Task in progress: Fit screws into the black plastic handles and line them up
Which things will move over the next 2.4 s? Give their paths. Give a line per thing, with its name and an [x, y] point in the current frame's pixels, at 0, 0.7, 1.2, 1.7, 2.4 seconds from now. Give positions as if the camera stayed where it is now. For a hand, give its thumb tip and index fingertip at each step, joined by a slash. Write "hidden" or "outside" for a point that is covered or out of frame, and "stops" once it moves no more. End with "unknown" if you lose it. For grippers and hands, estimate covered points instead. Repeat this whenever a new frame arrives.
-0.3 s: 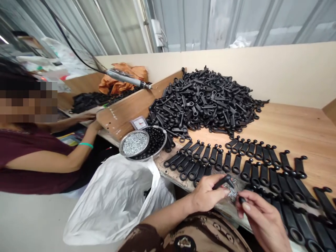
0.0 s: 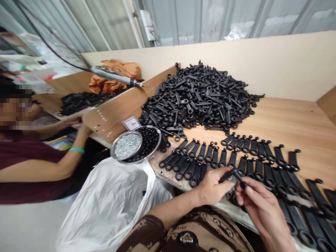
black plastic handle: [228, 175] [231, 172] [231, 173] [238, 180] [239, 173]
small black knob: [243, 185] [244, 176] [241, 176] [247, 182] [254, 176]
left hand: [232, 183]/[237, 180] [231, 176]/[237, 169] [224, 175]/[230, 164] [230, 182]/[236, 170] [237, 178]/[240, 166]
right hand: [243, 188]/[240, 178] [248, 176]/[241, 172] [246, 174]/[239, 174] [252, 180]/[245, 182] [260, 177]/[249, 169]

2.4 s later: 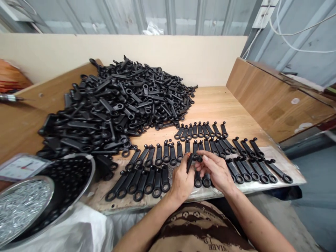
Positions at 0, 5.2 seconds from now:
left hand: [191, 165]/[191, 154] [113, 132]/[110, 128]

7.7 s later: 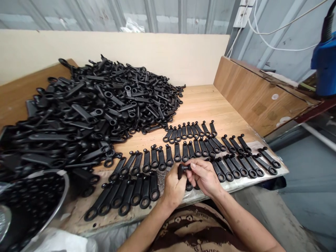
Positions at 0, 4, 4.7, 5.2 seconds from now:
left hand: [185, 172]/[187, 176] outside/[59, 239] outside [45, 247]/[59, 230]

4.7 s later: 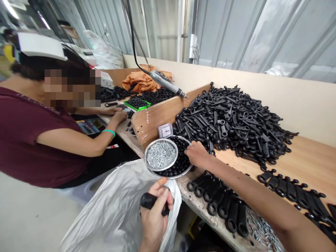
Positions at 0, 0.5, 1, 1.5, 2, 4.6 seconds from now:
black plastic handle: [153, 203] [190, 194] [271, 216] [316, 237] [307, 235] hidden
small black knob: hidden [211, 170] [325, 242] outside [335, 251] hidden
left hand: [167, 188]/[165, 181] [204, 191]/[203, 185] [287, 225]/[284, 217] [302, 235]/[311, 223] [295, 232]/[303, 219] [197, 217]/[202, 198]
right hand: [191, 156]/[189, 158] [210, 174]/[206, 170] [327, 248]/[306, 228] outside outside/[331, 250] [211, 147]/[212, 151]

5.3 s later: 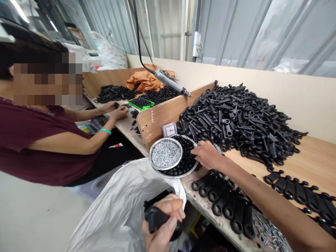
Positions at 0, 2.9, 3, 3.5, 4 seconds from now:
black plastic handle: [159, 220] [300, 231] [287, 219] [298, 221] [298, 226]
small black knob: hidden hidden [311, 232] [320, 231] [318, 235]
left hand: [174, 220]/[182, 209] [300, 239]/[299, 216] [291, 229]/[292, 210] [288, 221]/[292, 205] [283, 224]/[284, 204]

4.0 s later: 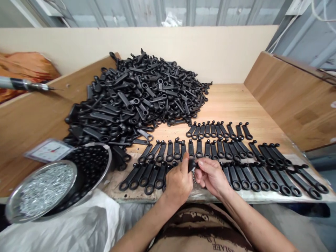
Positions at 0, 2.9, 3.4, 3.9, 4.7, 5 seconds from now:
black plastic handle: hidden [135, 141] [61, 247] [77, 247] [136, 184] [180, 163]
small black knob: hidden hidden hidden hidden [157, 172] [202, 165]
left hand: [187, 169]/[187, 153] [121, 203]/[134, 183] [76, 234]/[81, 221] [93, 233]/[98, 224] [148, 175]/[151, 162] [200, 165]/[190, 151]
right hand: [198, 161]/[195, 164] [145, 145]/[145, 145] [90, 175]/[96, 171] [92, 173]/[96, 171] [154, 180]/[147, 171] [201, 172]/[192, 162]

